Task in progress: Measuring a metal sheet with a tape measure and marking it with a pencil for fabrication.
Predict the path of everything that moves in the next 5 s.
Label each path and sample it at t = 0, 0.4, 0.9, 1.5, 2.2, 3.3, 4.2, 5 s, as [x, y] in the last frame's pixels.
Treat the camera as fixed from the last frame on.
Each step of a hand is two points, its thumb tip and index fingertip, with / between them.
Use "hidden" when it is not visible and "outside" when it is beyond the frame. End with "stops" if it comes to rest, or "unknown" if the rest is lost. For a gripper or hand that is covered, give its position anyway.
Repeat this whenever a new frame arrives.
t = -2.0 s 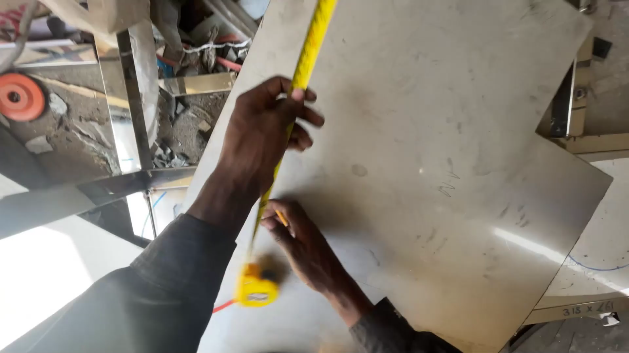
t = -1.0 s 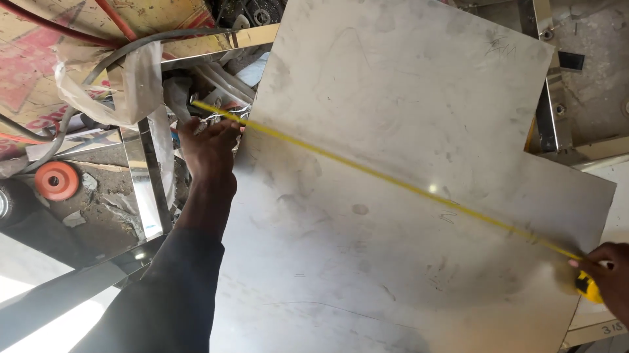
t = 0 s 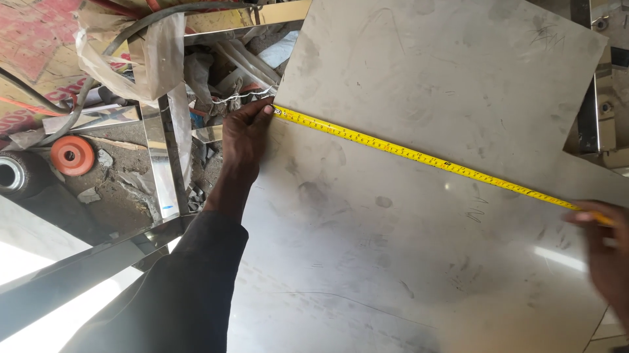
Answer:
yellow tape measure: [442, 165] [437, 164] [417, 161] [411, 161] [410, 160] [411, 160] [416, 161] [416, 163]
short orange pencil: [602, 220] [315, 145] [286, 118] [287, 118] [287, 118] [303, 124] hidden hidden
right hand: [561, 213]/[550, 201] [311, 147]/[310, 135] [283, 120]/[281, 119] [276, 125]/[278, 128] [283, 117]/[282, 122] [295, 123]/[294, 126] [299, 120]/[299, 128] [314, 148]/[312, 155]

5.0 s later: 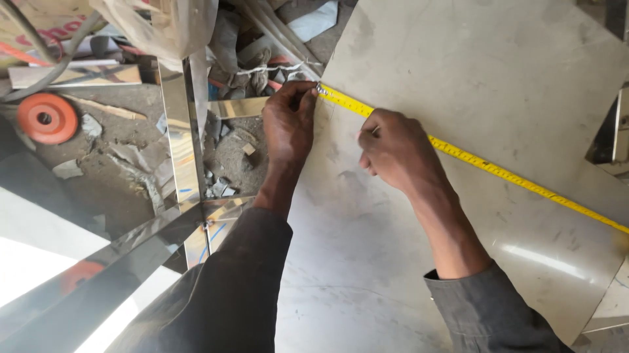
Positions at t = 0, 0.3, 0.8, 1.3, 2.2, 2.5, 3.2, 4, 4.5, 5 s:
yellow tape measure: [474, 160] [507, 171] [483, 157] [472, 157] [474, 155] [469, 153] [487, 169] [473, 163] [466, 160] [464, 160]
short orange pencil: hidden hidden [432, 117] [429, 116] [423, 115] [498, 148] [545, 184] stops
left hand: [312, 90]/[317, 83] [309, 89]/[316, 82] [322, 89]/[331, 81] [320, 87]/[329, 80] [330, 90]/[337, 86] [330, 91]/[336, 86] [327, 103]/[339, 93] [332, 101]/[337, 92] stops
right hand: [363, 136]/[357, 143] [443, 144]/[442, 130] [420, 131]/[417, 129] [404, 128]/[405, 128] [410, 133]/[412, 126] [481, 161]/[486, 155] [529, 190]/[533, 193] [524, 195]/[531, 193] stops

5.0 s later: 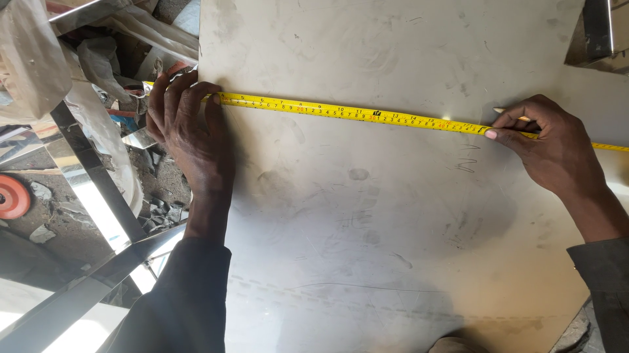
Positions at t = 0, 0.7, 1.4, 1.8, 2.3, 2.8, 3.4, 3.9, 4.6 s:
yellow tape measure: [393, 118] [405, 116] [458, 120] [465, 121] stops
short orange pencil: [515, 116] [511, 111] [507, 109] [512, 109] [495, 134] [492, 130] [496, 128] [491, 130] [493, 145]
left hand: [216, 98]/[218, 88] [214, 83]/[213, 83] [453, 118]/[454, 106] [453, 116]/[456, 112] [456, 108]/[458, 113] [458, 107]/[458, 113] [457, 108]/[459, 113] [458, 108]/[457, 114] [457, 108]/[461, 110]
right hand: [490, 133]/[496, 130] [487, 130]/[497, 129] [489, 128]/[487, 118] [491, 128]/[494, 118] [488, 133]/[482, 133] [483, 129]/[477, 129] [489, 127]/[482, 132] [482, 127]/[479, 130] [484, 146]/[479, 149]

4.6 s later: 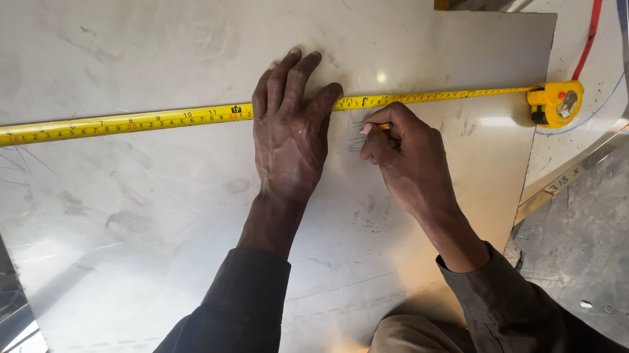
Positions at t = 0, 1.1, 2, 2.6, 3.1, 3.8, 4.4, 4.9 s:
yellow tape measure: [344, 104] [346, 104] [344, 104] [346, 102] [345, 103] [345, 102] [347, 102] [323, 135]
short orange pencil: [380, 127] [368, 141] [404, 109] [401, 105] [405, 105] [440, 124] hidden hidden
left hand: [331, 93]/[337, 95] [329, 92]/[335, 95] [330, 94]/[336, 96] [329, 91]/[335, 96] [329, 89]/[333, 97] [330, 89]/[334, 93] [328, 89]/[331, 93] [305, 132]/[302, 127]
right hand: [371, 131]/[368, 135] [366, 138]/[364, 147] [396, 117]/[391, 125] [388, 104]/[386, 107] [391, 103]/[387, 108] [433, 128]/[417, 127] [531, 103]/[567, 73] [434, 164]/[454, 139]

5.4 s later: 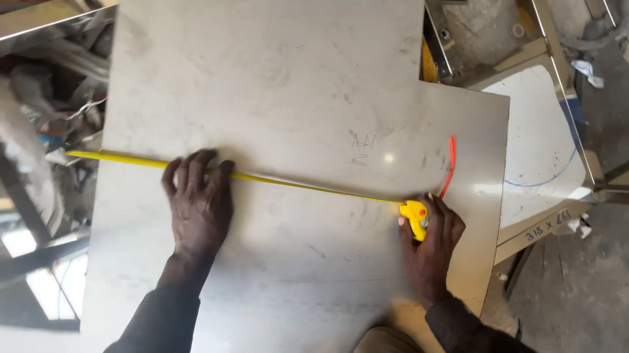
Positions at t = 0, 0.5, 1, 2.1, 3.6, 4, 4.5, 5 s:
yellow tape measure: [275, 181] [347, 261] [358, 298] [393, 254] [397, 253] outside outside outside
left hand: [226, 171]/[229, 167] [287, 285]/[287, 283] outside outside outside outside outside outside
right hand: [404, 217]/[421, 200] [406, 247]/[424, 235] [399, 251]/[414, 243] [394, 256]/[402, 251] [391, 252]/[405, 250] outside outside outside

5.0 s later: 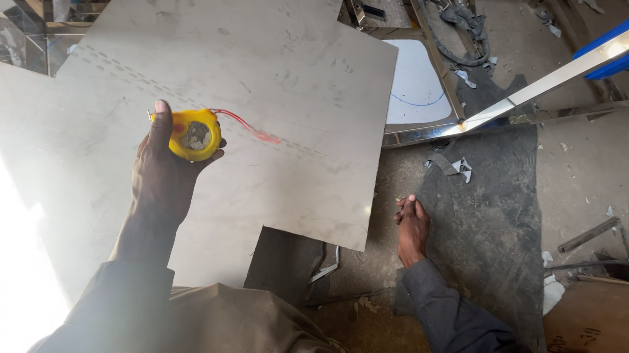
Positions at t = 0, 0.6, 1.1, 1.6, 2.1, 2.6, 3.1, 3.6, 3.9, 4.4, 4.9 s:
yellow tape measure: [194, 135] [177, 133] [228, 160] [242, 154] [273, 171] [255, 168] [241, 159] [191, 163] [217, 156] [219, 161] [222, 145]
short orange pencil: [403, 201] [385, 238] [309, 161] hidden hidden hidden hidden [401, 225] [407, 199] [415, 167] [421, 140]
large notched metal sheet: [211, 103] [211, 103] [211, 103] [211, 103] [211, 103] [211, 103] [211, 103] [211, 103] [247, 116] [260, 120] [260, 104]
left hand: [156, 106]/[185, 120] [167, 100]/[168, 119] [228, 129]/[222, 131] [231, 149]/[233, 141] [219, 139]/[205, 128] [145, 90]/[131, 85] [247, 107]/[259, 128] [178, 105]/[186, 115] [215, 100]/[231, 109] [225, 83]/[246, 97] [224, 62]/[247, 81]
right hand: [409, 198]/[395, 203] [390, 238]/[382, 237] [299, 167]/[295, 146] [225, 162]/[236, 144] [266, 179]/[279, 167] [267, 185]/[277, 184] [251, 143]/[226, 152] [390, 216]/[391, 212] [357, 206]/[354, 208] [369, 164]/[374, 174] [413, 143]/[419, 140]

